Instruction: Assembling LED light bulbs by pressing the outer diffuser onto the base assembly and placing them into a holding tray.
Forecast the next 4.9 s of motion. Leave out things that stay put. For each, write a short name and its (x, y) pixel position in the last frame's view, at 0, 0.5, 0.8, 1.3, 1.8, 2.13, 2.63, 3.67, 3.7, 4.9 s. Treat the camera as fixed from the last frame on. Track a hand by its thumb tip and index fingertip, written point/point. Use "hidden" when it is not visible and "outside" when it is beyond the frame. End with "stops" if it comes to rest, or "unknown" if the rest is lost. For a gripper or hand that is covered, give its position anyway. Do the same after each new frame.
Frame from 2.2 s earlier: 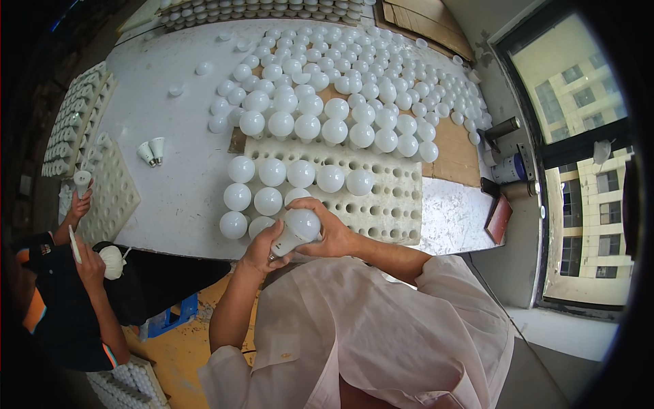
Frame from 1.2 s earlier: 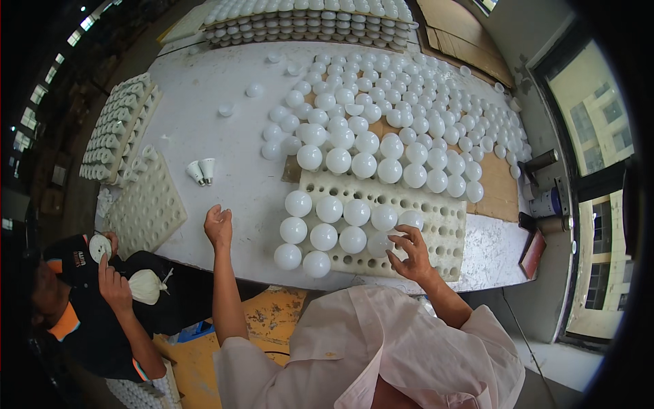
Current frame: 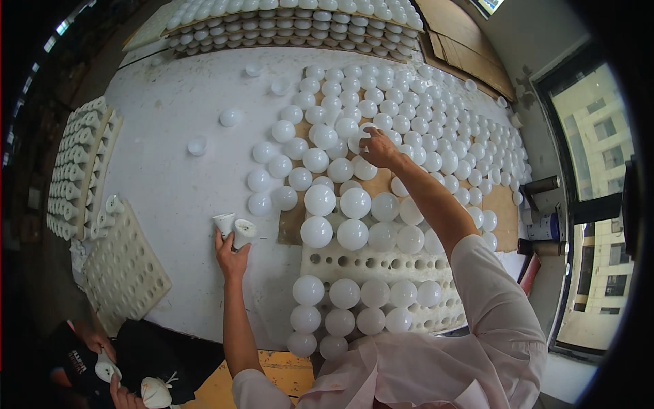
LED bulb base: (243, 233) (238, 271) (362, 344) (428, 361) (416, 367) (412, 373) (418, 385) hidden hidden hidden
white dome diffuser: (366, 138) (451, 221) (449, 302) (447, 336) (432, 352) (421, 364) (421, 372) (369, 351) stops
LED bulb base: (106, 368) (106, 368) (106, 368) (106, 368) (106, 368) (106, 368) (106, 368) (106, 368) (106, 368) (247, 329)
left hand: (247, 247)/(231, 233) (250, 278)/(237, 258) (348, 341)/(350, 310) (408, 356)/(405, 333) (401, 364)/(393, 340) (399, 368)/(390, 345) (402, 374)/(390, 355) (242, 286)/(224, 268) (244, 282)/(227, 265) (257, 330)/(244, 321)
right hand: (363, 156)/(359, 144) (432, 236)/(455, 192) (440, 313)/(439, 261) (445, 340)/(427, 301) (413, 360)/(411, 326) (401, 368)/(394, 347) (401, 371)/(404, 369) (378, 348)/(358, 347) (380, 346)/(363, 344) (405, 179)/(401, 152)

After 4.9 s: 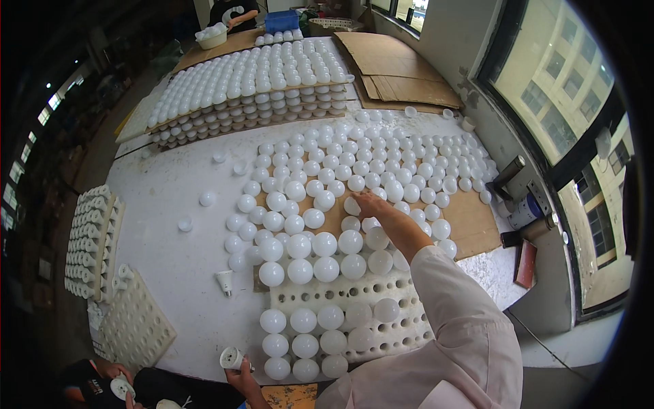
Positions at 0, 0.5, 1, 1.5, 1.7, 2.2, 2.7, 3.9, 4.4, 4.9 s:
LED bulb base: (233, 359) (260, 357) (259, 387) (276, 369) (307, 366) (363, 356) (351, 367) (349, 372) (355, 378) (387, 318)
white dome diffuser: hidden hidden (334, 210) (374, 205) (422, 264) (401, 330) (384, 353) (368, 371) (376, 377) (412, 318)
white dome diffuser: (354, 204) (341, 213) stops
left hand: (243, 361)/(233, 354) (273, 368)/(262, 351) (273, 393)/(261, 378) (291, 379)/(284, 358) (321, 379)/(317, 357) (371, 375)/(368, 354) (361, 385)/(358, 367) (360, 388)/(353, 374) (370, 387)/(364, 381) (331, 355)/(331, 345)
right hand: (361, 218)/(352, 195) (361, 213)/(361, 196) (340, 221)/(327, 196) (370, 220)/(374, 195) (416, 274)/(418, 249) (411, 320)/(391, 313) (383, 374)/(371, 338) (367, 386)/(350, 360) (365, 386)/(358, 374) (394, 333)/(404, 307)

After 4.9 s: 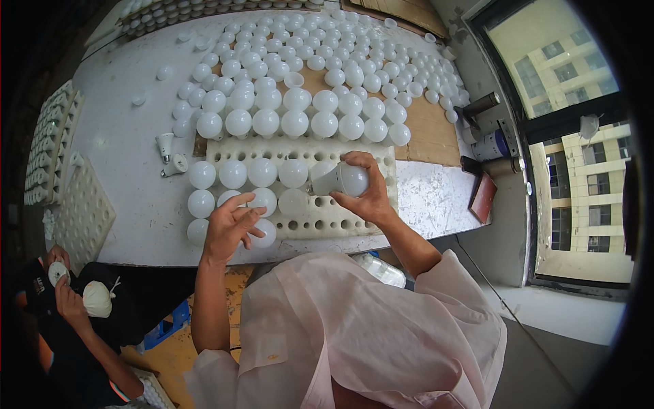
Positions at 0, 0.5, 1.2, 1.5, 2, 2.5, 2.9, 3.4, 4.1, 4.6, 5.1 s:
white dome diffuser: (353, 179) (326, 203) stops
LED bulb base: (176, 166) (176, 166) (176, 166) (184, 162) (165, 149) (265, 199) (265, 222) (269, 235) (278, 238) (274, 227) hidden
white dome diffuser: hidden hidden (339, 87) (334, 81) (346, 68) (311, 176) (302, 197) (291, 227) (299, 231) (293, 208) (302, 226)
left hand: (256, 210)/(259, 204) (178, 194)/(172, 187) (184, 185)/(175, 173) (191, 182)/(177, 173) (165, 180)/(176, 165) (274, 223)/(278, 206) (277, 238)/(280, 223) (286, 249)/(280, 234) (293, 245)/(290, 234) (271, 207)/(290, 215) (164, 194)/(173, 196)
right hand: (331, 198)/(344, 163) (323, 226)/(320, 196) (353, 92)/(353, 74) (335, 91)/(332, 74) (346, 76)/(346, 56) (312, 211)/(297, 159) (302, 231)/(285, 184) (292, 256)/(269, 211) (290, 247)/(281, 228) (293, 237)/(280, 187) (309, 241)/(295, 213)

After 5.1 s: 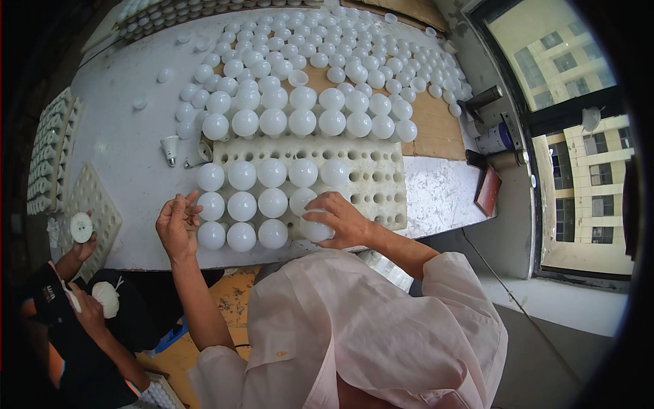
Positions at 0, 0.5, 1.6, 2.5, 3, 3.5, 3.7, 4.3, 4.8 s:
LED bulb base: (82, 227) hidden (153, 203) (301, 203) (289, 218) (287, 230) (289, 235) (295, 228) (294, 213)
white dome diffuser: hidden hidden (351, 93) (336, 183) (321, 197) (311, 224) (315, 232) (315, 221) (306, 192)
left hand: (177, 197)/(185, 198) (187, 178)/(180, 171) (163, 207)/(150, 202) (301, 225)/(303, 210) (298, 233)/(297, 220) (302, 246)/(296, 234) (305, 247)/(301, 234) (304, 229)/(304, 228) (282, 187)/(301, 197)
right hand: (323, 240)/(310, 213) (325, 235)/(308, 216) (357, 100)/(343, 85) (335, 210)/(323, 161) (321, 228)/(305, 179) (311, 250)/(289, 206) (303, 247)/(286, 213) (304, 237)/(297, 214) (298, 222)/(301, 166)

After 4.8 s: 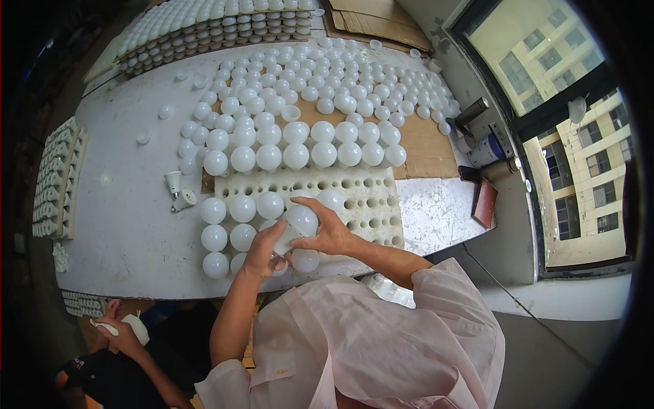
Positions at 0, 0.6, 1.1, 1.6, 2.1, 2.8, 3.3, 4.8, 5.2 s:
LED bulb base: (285, 239) (363, 184) hidden hidden hidden hidden hidden hidden hidden
white dome diffuser: (300, 221) (384, 182) (349, 187) stops
LED bulb base: (184, 200) (184, 200) (184, 200) (184, 200) (168, 207) (242, 228) (339, 239) (315, 264) (315, 264)
white dome diffuser: hidden hidden hidden hidden hidden (412, 142) (375, 217) (332, 260) (329, 263)
left hand: (277, 218)/(296, 226) (229, 228)/(238, 228) (179, 224)/(173, 218) (189, 213)/(179, 202) (172, 218)/(165, 219) (218, 264)/(218, 242) (332, 256)/(335, 244) (320, 274)/(316, 271) (326, 278)/(311, 264)
right hand: (294, 250)/(294, 197) (363, 197)/(384, 167) (397, 213)/(405, 205) (393, 220)/(394, 218) (396, 186)/(399, 179) (407, 145)/(411, 137) (369, 241)/(361, 199) (325, 283)/(312, 244) (322, 282)/(312, 248)

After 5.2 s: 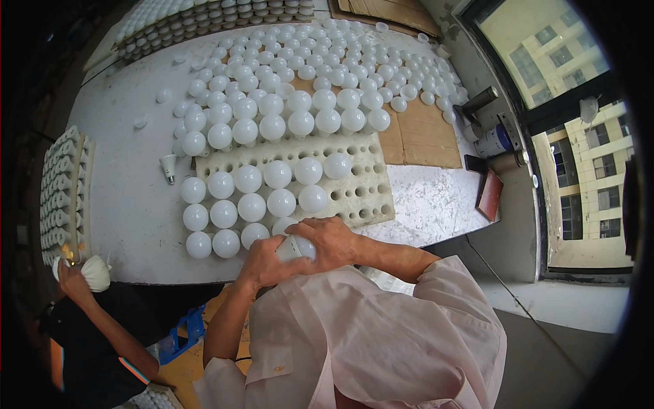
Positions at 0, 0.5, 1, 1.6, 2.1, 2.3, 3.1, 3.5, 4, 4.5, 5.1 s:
white dome diffuser: (306, 248) (313, 255) (303, 215) (358, 161) stops
LED bulb base: (169, 167) (169, 167) (169, 167) (169, 167) (169, 167) (169, 167) (169, 168) (145, 168) (280, 207) (285, 230) (283, 240)
white dome diffuser: hidden hidden hidden (411, 84) (406, 88) (395, 91) (399, 110) (411, 113) (338, 161) (319, 206) (304, 230)
white dome diffuser: hidden hidden hidden (396, 105) (396, 105) (389, 103) (397, 117) (402, 126) stops
left hand: (305, 264)/(292, 248) (307, 263)/(293, 254) (280, 214)/(301, 227) (278, 235)/(281, 224) (201, 229)/(202, 225) (180, 227)/(182, 224) (179, 176)/(166, 180) (149, 174)/(147, 172) (282, 234)/(285, 214) (294, 254)/(294, 229) (294, 262)/(287, 237)
right hand: (301, 268)/(291, 231) (302, 263)/(291, 249) (299, 246)/(293, 198) (351, 180)/(358, 149) (388, 108)/(400, 92) (383, 101)/(392, 88) (396, 131)/(397, 113) (420, 121)/(417, 111) (346, 195)/(331, 160) (330, 235)/(303, 194) (310, 259)/(289, 214)

